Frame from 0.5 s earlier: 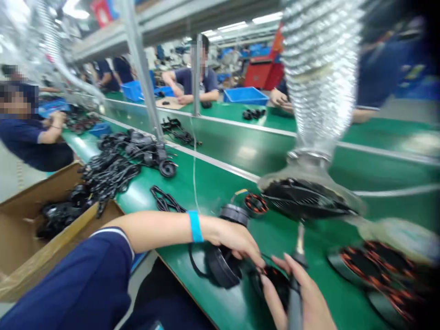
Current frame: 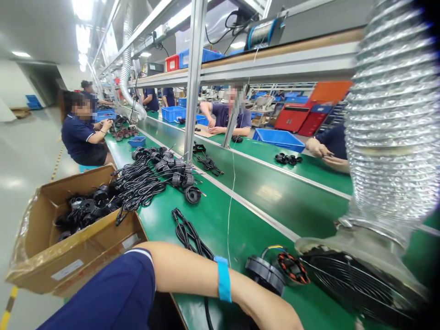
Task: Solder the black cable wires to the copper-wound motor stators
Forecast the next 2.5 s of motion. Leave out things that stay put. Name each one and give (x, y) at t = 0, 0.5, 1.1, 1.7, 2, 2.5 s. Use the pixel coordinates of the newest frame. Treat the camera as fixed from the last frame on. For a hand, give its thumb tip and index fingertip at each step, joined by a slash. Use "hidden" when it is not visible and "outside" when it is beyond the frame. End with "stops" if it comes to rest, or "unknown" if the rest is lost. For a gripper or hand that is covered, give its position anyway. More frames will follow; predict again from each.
copper-wound stator: outside (291, 311) (281, 272) (339, 222) (318, 216) (318, 216)
copper-wound stator: (294, 268) (294, 268) (292, 257) (312, 224) (323, 208) (323, 208)
black motor cap with cable: (246, 310) (246, 286) (239, 270) (263, 230) (273, 212) (273, 212)
left hand: outside (271, 272)/(273, 273) (272, 262)/(271, 252) (328, 207)/(323, 199) (237, 189)/(226, 184) (236, 211)/(222, 213)

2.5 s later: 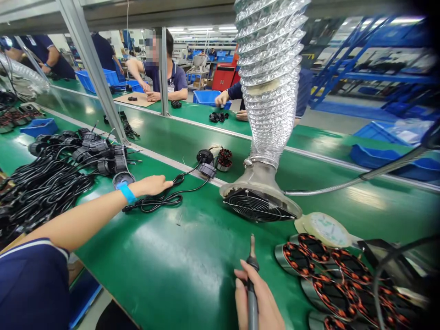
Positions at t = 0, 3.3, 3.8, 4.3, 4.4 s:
soldering iron: (252, 291) hidden hidden (257, 298) (255, 306)
black motor cap with cable: hidden (161, 219) (168, 219) (174, 215) (169, 216)
left hand: (173, 183)/(163, 188) (101, 208)/(106, 201) (79, 218)/(87, 213) (72, 220)/(78, 216) (65, 204)/(75, 201)

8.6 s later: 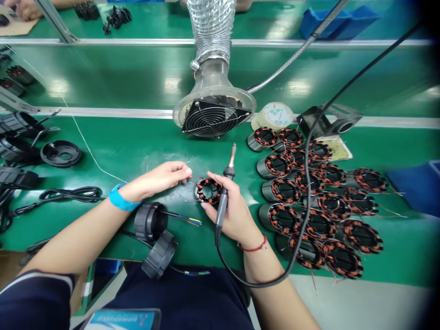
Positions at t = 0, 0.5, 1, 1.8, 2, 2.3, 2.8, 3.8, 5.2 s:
soldering iron: (225, 192) (227, 195) (225, 193) (233, 204) (231, 201) (231, 199) (232, 207) (273, 236) (272, 224)
black motor cap with cable: (151, 221) (151, 221) (151, 221) (168, 211) (167, 213) (166, 213) (167, 220) (175, 201) (175, 201)
copper-wound stator: (208, 192) (214, 187) (212, 186) hidden hidden hidden (219, 190) stops
thin solder wire: (86, 145) (90, 144) (85, 147) (100, 136) (99, 134) (93, 140) (106, 136) (104, 146) (106, 149)
left hand: (195, 174)/(188, 182) (201, 181)/(194, 188) (200, 200)/(197, 204) (194, 198)/(188, 203) (194, 197)/(193, 197) (192, 175)/(183, 192) (200, 195)/(193, 210) (193, 178)/(193, 182) (199, 178)/(196, 184)
right hand: (204, 203)/(213, 176) (203, 197)/(218, 171) (206, 196)/(215, 170) (206, 195)/(221, 173) (204, 193)/(219, 172) (200, 192)/(221, 171) (203, 199)/(221, 179) (250, 218)/(250, 203) (245, 206)/(247, 190)

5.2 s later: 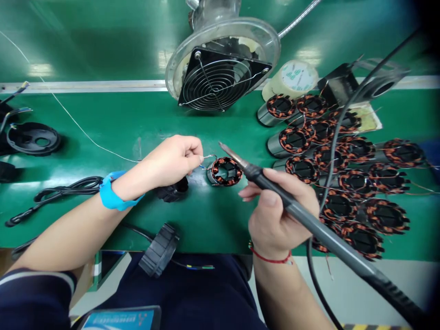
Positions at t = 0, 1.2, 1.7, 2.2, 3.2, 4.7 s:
soldering iron: (296, 211) (281, 218) (279, 219) (263, 203) (239, 179) (248, 178)
thin solder wire: (79, 128) (93, 132) (96, 132) (98, 132) (85, 130) (87, 114)
left hand: (200, 160)/(197, 167) (200, 159)/(199, 164) (202, 159)/(200, 166) (201, 159)/(200, 167) (198, 158)/(198, 164) (208, 166)/(202, 173)
right hand: (258, 190)/(261, 171) (250, 203)/(250, 184) (248, 204)/(250, 187) unknown

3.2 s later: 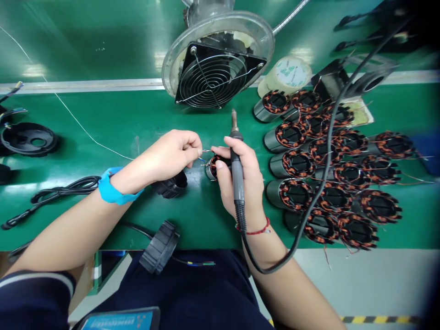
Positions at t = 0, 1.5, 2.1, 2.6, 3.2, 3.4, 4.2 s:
soldering iron: (237, 174) (245, 172) (232, 170) (281, 216) (268, 236) (267, 234) (262, 205)
copper-wound stator: (216, 168) (219, 170) (215, 166) (224, 163) stops
thin solder wire: (82, 128) (84, 111) (78, 116) (88, 121) (100, 127) stops
left hand: (197, 155)/(196, 161) (206, 162)/(201, 169) (193, 157)/(195, 165) (193, 160)/(195, 170) stops
right hand: (218, 164)/(222, 140) (212, 164)/(229, 133) (210, 160)/(213, 135) (244, 195)/(257, 178) (233, 212)/(242, 203) (234, 212)/(243, 202) (232, 182)/(240, 158)

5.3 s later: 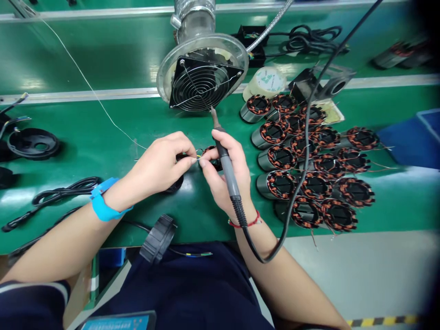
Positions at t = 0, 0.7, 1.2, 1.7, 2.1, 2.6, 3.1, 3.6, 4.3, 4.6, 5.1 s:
soldering iron: (228, 170) (225, 161) (273, 207) (264, 215) (263, 213) (258, 209) (237, 182) (219, 161) (206, 165) stops
black motor cap with cable: (169, 183) (169, 181) (172, 183) (173, 183) (173, 182) (174, 182) (172, 182) (168, 182) (168, 184) (178, 193) (182, 196)
thin solder wire: (103, 108) (92, 122) (101, 127) (111, 134) (112, 136) (113, 134) (101, 125) (75, 107) (87, 138) (47, 112) (61, 100)
left hand: (191, 157)/(193, 165) (188, 153)/(191, 159) (195, 156)/(194, 163) (197, 155)/(195, 163) (196, 154)/(195, 161) (196, 153)/(195, 161) (194, 154)/(195, 160) (181, 159)/(179, 162) (195, 154)/(185, 161) (198, 158)/(190, 163) (210, 160)/(195, 163)
right hand: (206, 162)/(212, 135) (206, 155)/(206, 132) (239, 190)/(246, 172) (233, 199)/(236, 183) (235, 198)/(237, 183) (232, 193)/(240, 176) (216, 170)/(212, 146) (205, 162)/(202, 138) (204, 162)/(195, 140) (208, 164)/(200, 139) (209, 165)/(202, 141)

